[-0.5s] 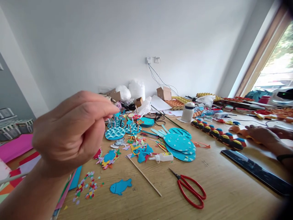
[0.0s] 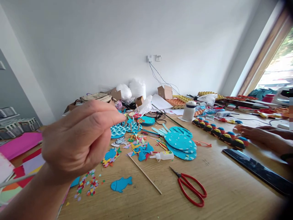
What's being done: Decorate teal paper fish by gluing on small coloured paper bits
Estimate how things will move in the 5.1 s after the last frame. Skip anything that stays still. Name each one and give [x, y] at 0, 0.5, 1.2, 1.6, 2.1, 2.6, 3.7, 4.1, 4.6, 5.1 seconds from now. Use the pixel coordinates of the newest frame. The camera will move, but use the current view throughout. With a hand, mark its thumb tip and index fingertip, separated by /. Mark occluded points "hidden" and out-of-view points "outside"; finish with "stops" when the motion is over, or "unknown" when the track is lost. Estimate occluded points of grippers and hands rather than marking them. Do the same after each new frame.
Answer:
white squeeze glue bottle with yellow label: [164, 156] [164, 156] [164, 148] [155, 154] [145, 160] [155, 148] [121, 166] [119, 171] [118, 172] [119, 169]
left hand: [104, 117]/[124, 119] [105, 148]/[121, 144] [102, 167]/[110, 166] [114, 160]/[118, 145] [140, 169]/[142, 157] [105, 180]/[117, 179] [107, 202]/[116, 192] [106, 203]/[116, 193] [107, 204]/[115, 193] [107, 200]/[115, 192]

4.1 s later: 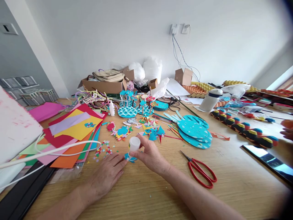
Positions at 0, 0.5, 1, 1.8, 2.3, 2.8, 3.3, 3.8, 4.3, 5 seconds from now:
white squeeze glue bottle with yellow label: [134, 145] [132, 147] [134, 145] [137, 143] [138, 145] [138, 150] [138, 150] [139, 145] [137, 143] [140, 150]
right hand: [129, 153]/[132, 146] [130, 154]/[132, 149] [128, 152]/[133, 147] [130, 151]/[133, 142] [130, 151]/[135, 145] [129, 155]/[137, 151] [130, 155]/[137, 151] [131, 151]/[136, 144] [130, 151]/[135, 143] [130, 155]/[138, 149]

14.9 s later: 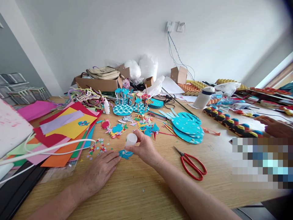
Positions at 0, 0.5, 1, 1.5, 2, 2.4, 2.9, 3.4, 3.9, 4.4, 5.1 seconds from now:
white squeeze glue bottle with yellow label: [131, 141] [128, 141] [129, 142] [130, 140] [132, 141] [133, 143] [133, 141] [132, 140] [134, 141] [164, 127] [175, 139]
right hand: [124, 149]/[131, 142] [123, 149]/[130, 142] [124, 149]/[130, 142] [125, 149]/[131, 142] [126, 148]/[131, 141] [126, 150]/[132, 143] [126, 149]/[132, 142] [125, 148]/[131, 141] [128, 148]/[134, 140] [165, 126]/[169, 121] [176, 141]/[175, 136]

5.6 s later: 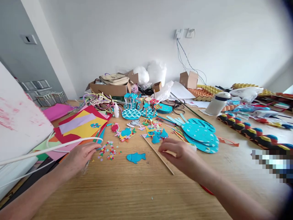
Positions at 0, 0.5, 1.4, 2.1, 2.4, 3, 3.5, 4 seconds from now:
left hand: [95, 149]/[101, 148] [92, 159]/[94, 161] [99, 158]/[101, 162] [100, 155]/[102, 156] [99, 150]/[102, 152] [108, 145]/[113, 146] [108, 141]/[111, 144] [110, 143]/[111, 146]
right hand: [162, 150]/[160, 156] [147, 167]/[149, 173] [152, 171]/[154, 178] [151, 177]/[153, 184] [151, 176]/[153, 184] [152, 181]/[154, 189] [153, 181]/[155, 188] [153, 184]/[155, 190]

